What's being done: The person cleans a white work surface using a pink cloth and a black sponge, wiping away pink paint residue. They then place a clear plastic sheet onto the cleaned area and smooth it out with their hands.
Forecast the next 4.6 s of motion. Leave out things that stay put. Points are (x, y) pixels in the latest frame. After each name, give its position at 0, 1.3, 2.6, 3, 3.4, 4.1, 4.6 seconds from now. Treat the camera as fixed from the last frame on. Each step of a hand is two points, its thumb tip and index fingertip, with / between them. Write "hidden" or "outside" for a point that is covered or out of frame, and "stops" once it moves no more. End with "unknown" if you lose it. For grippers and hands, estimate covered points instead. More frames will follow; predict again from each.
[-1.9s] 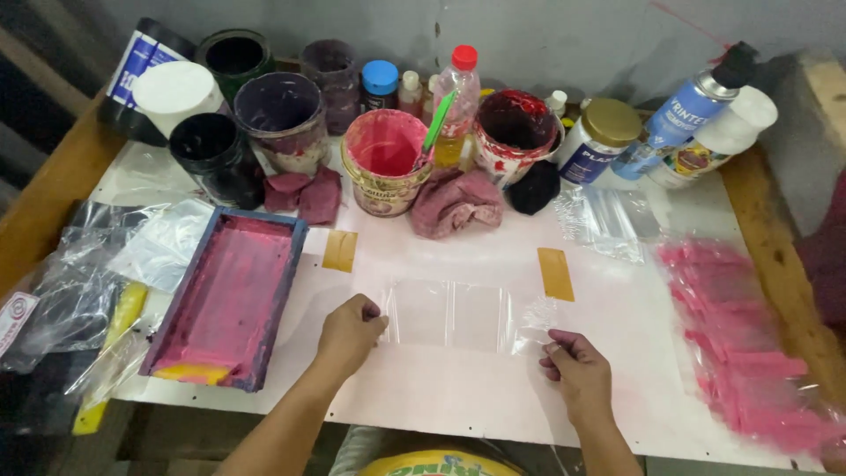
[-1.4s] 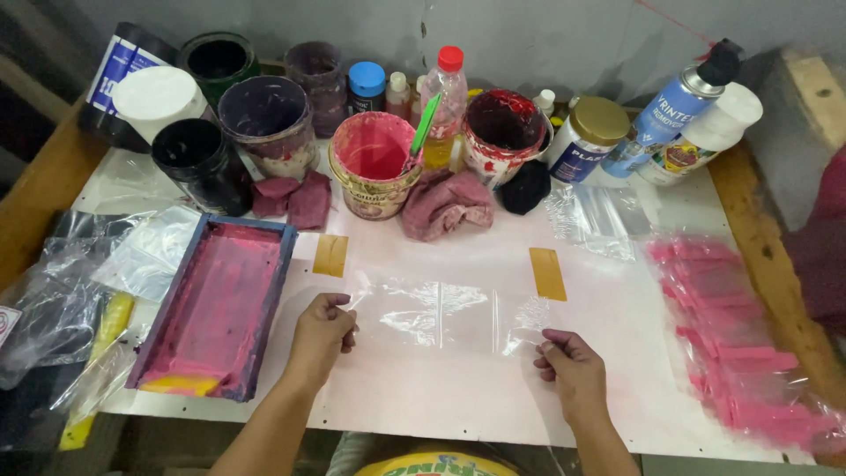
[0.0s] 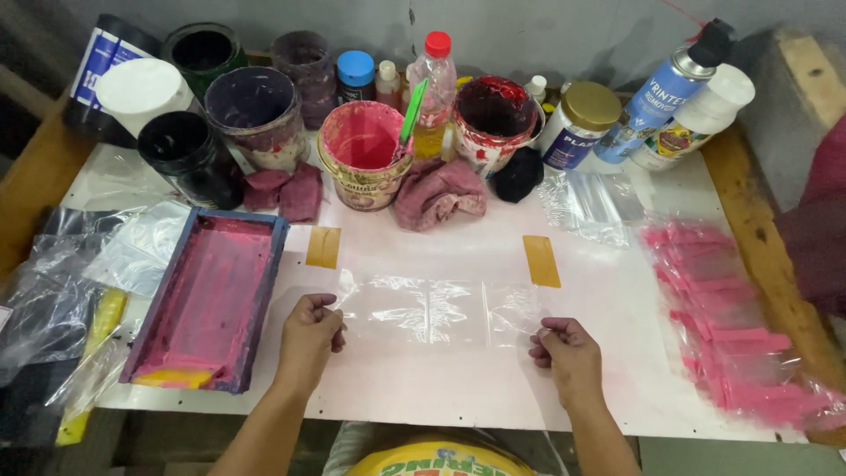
left hand: (339, 314)/(337, 301) (340, 310)/(338, 303) (345, 285)/(347, 288) (342, 287)/(343, 289) (341, 286)/(342, 290) (332, 295)/(314, 284) (428, 344)/(416, 303)
right hand: (545, 332)/(542, 326) (544, 333)/(545, 324) (544, 335)/(545, 325) (543, 333)/(543, 325) (543, 334)/(544, 325) (557, 341)/(559, 328) (497, 354)/(512, 318)

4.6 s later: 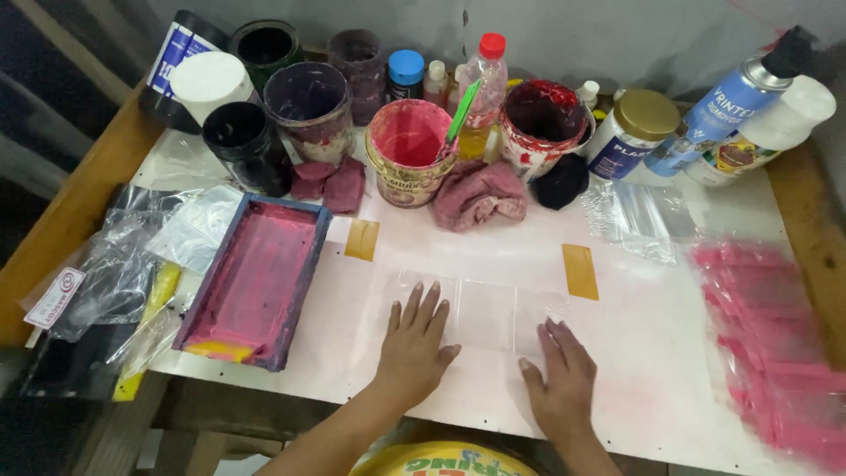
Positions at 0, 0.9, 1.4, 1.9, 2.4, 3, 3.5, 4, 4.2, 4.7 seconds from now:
left hand: (455, 345)/(446, 303) (418, 320)/(397, 279) (440, 308)/(425, 269) (437, 334)/(412, 283) (385, 307)/(366, 272) (544, 346)/(527, 292) (557, 332)/(534, 286) (460, 296)/(434, 254) (420, 286)/(396, 249) (459, 332)/(446, 297)
right hand: (525, 362)/(542, 327) (500, 352)/(522, 317) (500, 352)/(523, 317) (499, 353)/(522, 317) (500, 354)/(523, 317) (519, 372)/(543, 324) (520, 377)/(541, 330) (539, 364)/(543, 335) stops

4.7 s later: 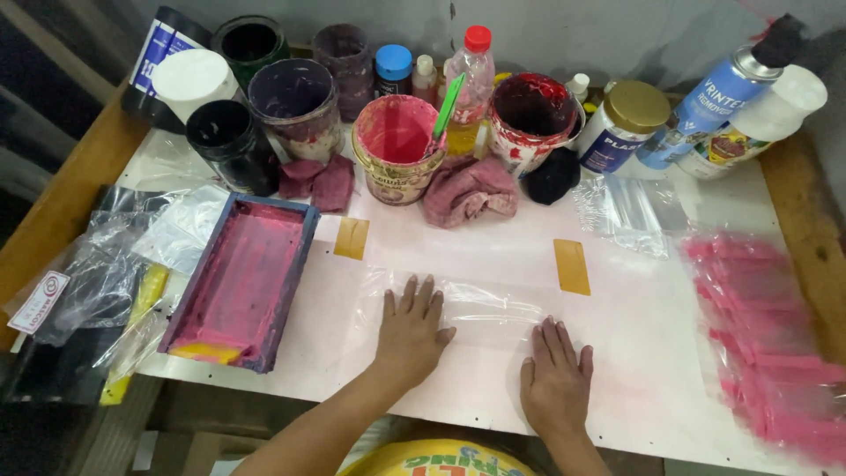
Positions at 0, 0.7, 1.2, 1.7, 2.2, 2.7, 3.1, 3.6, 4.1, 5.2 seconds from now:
left hand: (451, 328)/(438, 293) (434, 316)/(419, 273) (422, 335)/(406, 283) (408, 353)/(375, 312) (400, 280)/(399, 274) (398, 288)/(400, 283) (388, 291)/(390, 286) (387, 290)/(389, 290) (386, 272)/(386, 279) (382, 265)/(376, 278)
right hand: (533, 359)/(537, 328) (517, 329)/(539, 297) (521, 331)/(546, 299) (524, 367)/(534, 342) (552, 320)/(565, 297) (544, 310)/(550, 298) (550, 307)/(552, 297) (553, 312)/(565, 287) (564, 302)/(570, 279) (557, 288)/(566, 276)

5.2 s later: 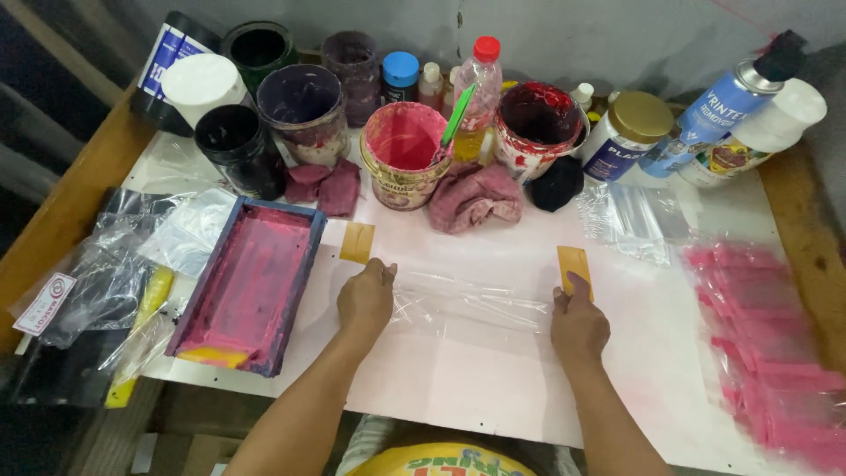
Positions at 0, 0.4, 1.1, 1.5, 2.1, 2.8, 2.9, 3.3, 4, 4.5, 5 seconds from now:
left hand: (389, 269)/(383, 282) (392, 258)/(382, 279) (379, 306)/(369, 285) (371, 311)/(363, 290) (373, 308)/(363, 286) (410, 299)/(396, 274) (445, 306)/(434, 275) (444, 315)/(434, 285) (392, 303)/(376, 268) (498, 359)/(495, 306) (498, 363)/(494, 310)
right hand: (562, 294)/(571, 282) (564, 314)/(594, 292) (571, 340)/(599, 310) (570, 342)/(591, 311) (573, 342)/(589, 313) (573, 317)/(586, 291) (520, 307)/(537, 276) (484, 320)/(509, 289) (529, 334)/(563, 299) stops

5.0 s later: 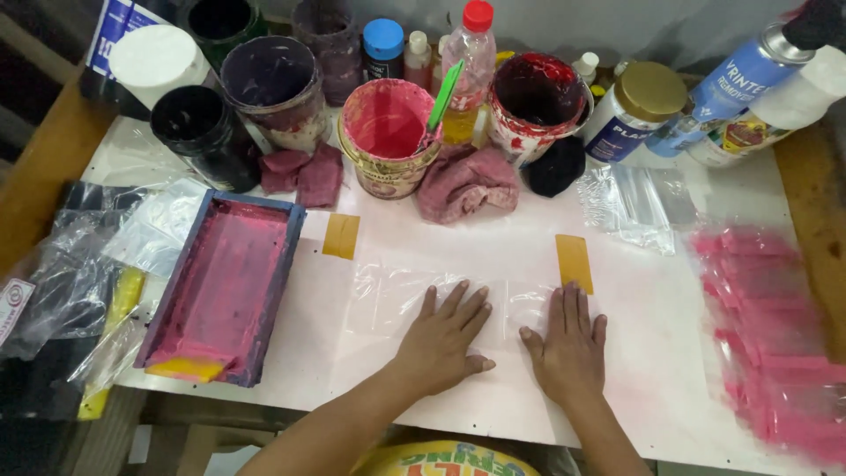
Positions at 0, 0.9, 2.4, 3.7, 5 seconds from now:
left hand: (493, 362)/(489, 305) (405, 318)/(381, 268) (461, 359)/(447, 304) (413, 305)/(387, 261) (432, 326)/(411, 282)
right hand: (526, 326)/(560, 290) (530, 326)/(564, 290) (504, 350)/(520, 311) (503, 337)/(532, 295) (525, 337)/(550, 297)

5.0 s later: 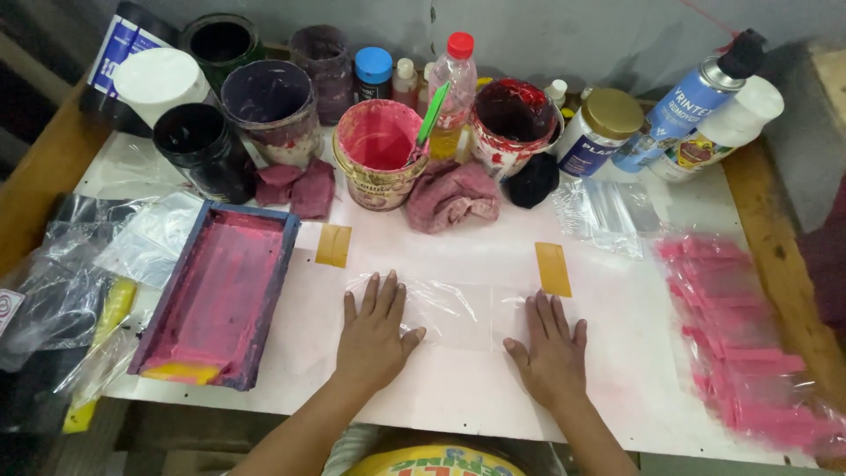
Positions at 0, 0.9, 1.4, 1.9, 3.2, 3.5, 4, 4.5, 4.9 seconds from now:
left hand: (421, 329)/(401, 287) (398, 328)/(380, 287) (425, 319)/(418, 285) (409, 314)/(392, 274) (485, 355)/(468, 307) (483, 338)/(462, 295) (464, 337)/(444, 285) (451, 329)/(424, 276) (444, 321)/(411, 270)
right hand: (509, 338)/(531, 300) (524, 369)/(542, 325) (500, 336)/(519, 302) (504, 325)/(531, 292) (487, 342)/(493, 301) (488, 338)/(497, 298) (491, 332)/(508, 294) (497, 330)/(518, 292) (505, 330)/(528, 293)

